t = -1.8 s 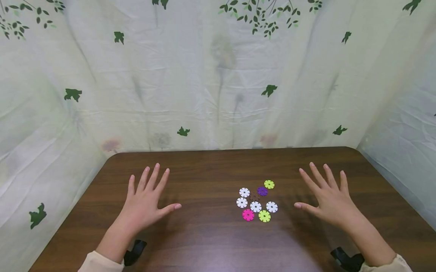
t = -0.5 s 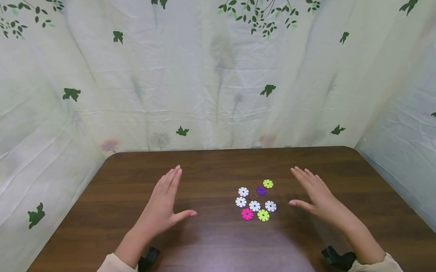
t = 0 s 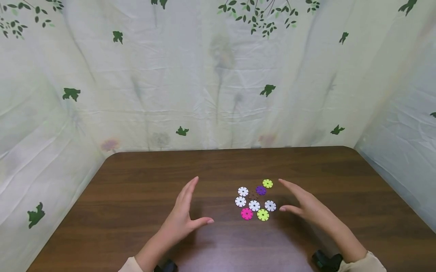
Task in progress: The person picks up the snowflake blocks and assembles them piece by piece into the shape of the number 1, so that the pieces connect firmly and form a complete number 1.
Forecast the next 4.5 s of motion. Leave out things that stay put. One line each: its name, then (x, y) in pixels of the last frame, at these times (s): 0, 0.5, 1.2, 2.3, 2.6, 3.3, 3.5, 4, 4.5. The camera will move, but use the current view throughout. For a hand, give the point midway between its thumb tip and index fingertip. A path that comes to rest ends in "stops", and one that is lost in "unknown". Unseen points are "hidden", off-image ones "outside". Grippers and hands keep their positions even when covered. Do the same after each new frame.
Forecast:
pink snowflake block: (247, 214) (247, 214) (247, 214) (247, 214) (244, 209) (237, 188) (236, 182) (238, 184) (240, 186)
white snowflake block: (270, 206) (270, 206) (270, 206) (272, 206) (272, 204) (266, 181) (260, 178) (253, 184) (251, 185)
left hand: (199, 198) (217, 207) (230, 215) (241, 213) (239, 209) (232, 189) (232, 184) (234, 186) (235, 186)
right hand: (273, 194) (268, 200) (264, 203) (264, 205) (264, 202) (260, 181) (255, 179) (249, 185) (246, 187)

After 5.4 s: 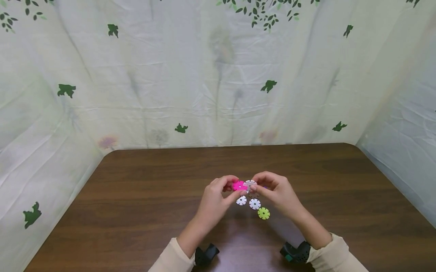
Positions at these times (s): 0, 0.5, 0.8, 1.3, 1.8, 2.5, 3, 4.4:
pink snowflake block: (240, 186) (238, 191) (237, 192) (233, 189) stops
white snowflake block: (250, 186) (248, 189) (247, 190) (244, 186) stops
yellow-green snowflake block: (264, 213) (264, 213) (264, 213) (264, 213) (264, 213) (264, 213) (263, 202) (253, 183)
right hand: (245, 186) (244, 186) (243, 186) (252, 188) (257, 203) (255, 213) (255, 200) (249, 184)

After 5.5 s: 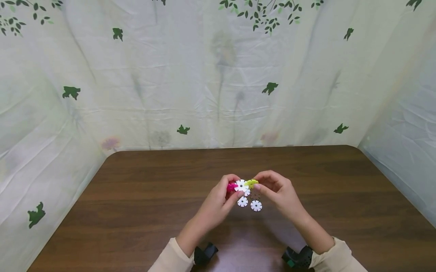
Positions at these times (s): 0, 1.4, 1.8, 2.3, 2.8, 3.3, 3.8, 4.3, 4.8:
pink snowflake block: (231, 187) (225, 194) stops
white snowflake block: (241, 186) (231, 192) stops
yellow-green snowflake block: (251, 184) (242, 188) (240, 187) (241, 188) stops
white snowflake block: (256, 206) (256, 206) (256, 206) (256, 206) (258, 208) (259, 189) (257, 180) (254, 183) (252, 185)
right hand: (248, 184) (248, 189) (251, 198) (248, 204) (247, 207) (252, 186) (252, 177) (250, 184) (249, 187)

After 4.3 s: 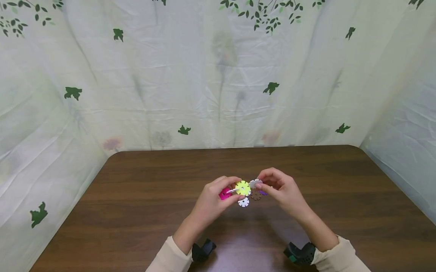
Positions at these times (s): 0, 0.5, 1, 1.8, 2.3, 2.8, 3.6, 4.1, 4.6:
white snowflake block: (232, 191) (232, 194) (231, 195) (230, 194) (227, 196) (224, 194) stops
yellow-green snowflake block: (243, 188) (243, 190) (242, 192) (240, 192) (236, 195) (233, 192) stops
white snowflake block: (255, 184) (253, 185) (251, 187) (250, 188) (245, 191) (242, 188) stops
right hand: (251, 184) (250, 188) (248, 190) (246, 188) (244, 187) (259, 172) (263, 182) (265, 184) (265, 174)

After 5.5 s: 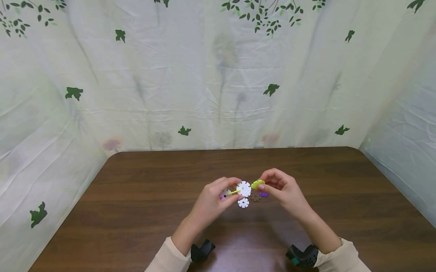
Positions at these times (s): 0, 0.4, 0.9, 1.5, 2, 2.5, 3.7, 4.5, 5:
yellow-green snowflake block: (233, 193) (235, 195) (233, 195) (232, 193) (229, 195) (228, 197) (221, 192) stops
white snowflake block: (243, 189) (245, 191) (244, 192) (243, 192) (239, 194) (235, 197) (228, 192) stops
yellow-green snowflake block: (258, 184) (255, 186) (254, 188) (252, 188) (248, 191) (245, 193) (238, 187) stops
purple snowflake block: (264, 194) (264, 194) (264, 194) (264, 194) (264, 194) (264, 194) (264, 194) (265, 190) (265, 181)
right hand: (254, 184) (251, 188) (248, 189) (249, 187) (245, 190) (242, 192) (258, 188) (260, 188) (259, 179)

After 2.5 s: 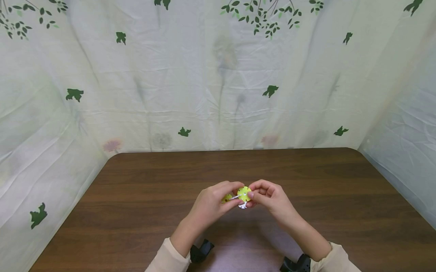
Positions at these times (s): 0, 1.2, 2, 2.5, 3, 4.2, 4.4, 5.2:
yellow-green snowflake block: (245, 193) (238, 187) (238, 188) (239, 190) (240, 191) (242, 195) (241, 195) (235, 199)
purple snowflake block: (264, 194) (264, 194) (265, 191) (265, 181) (257, 186) (251, 192) (250, 192) (246, 198)
right hand: (242, 192) (257, 189) (259, 188) (258, 180) (253, 186) (247, 192) (246, 192) (241, 194)

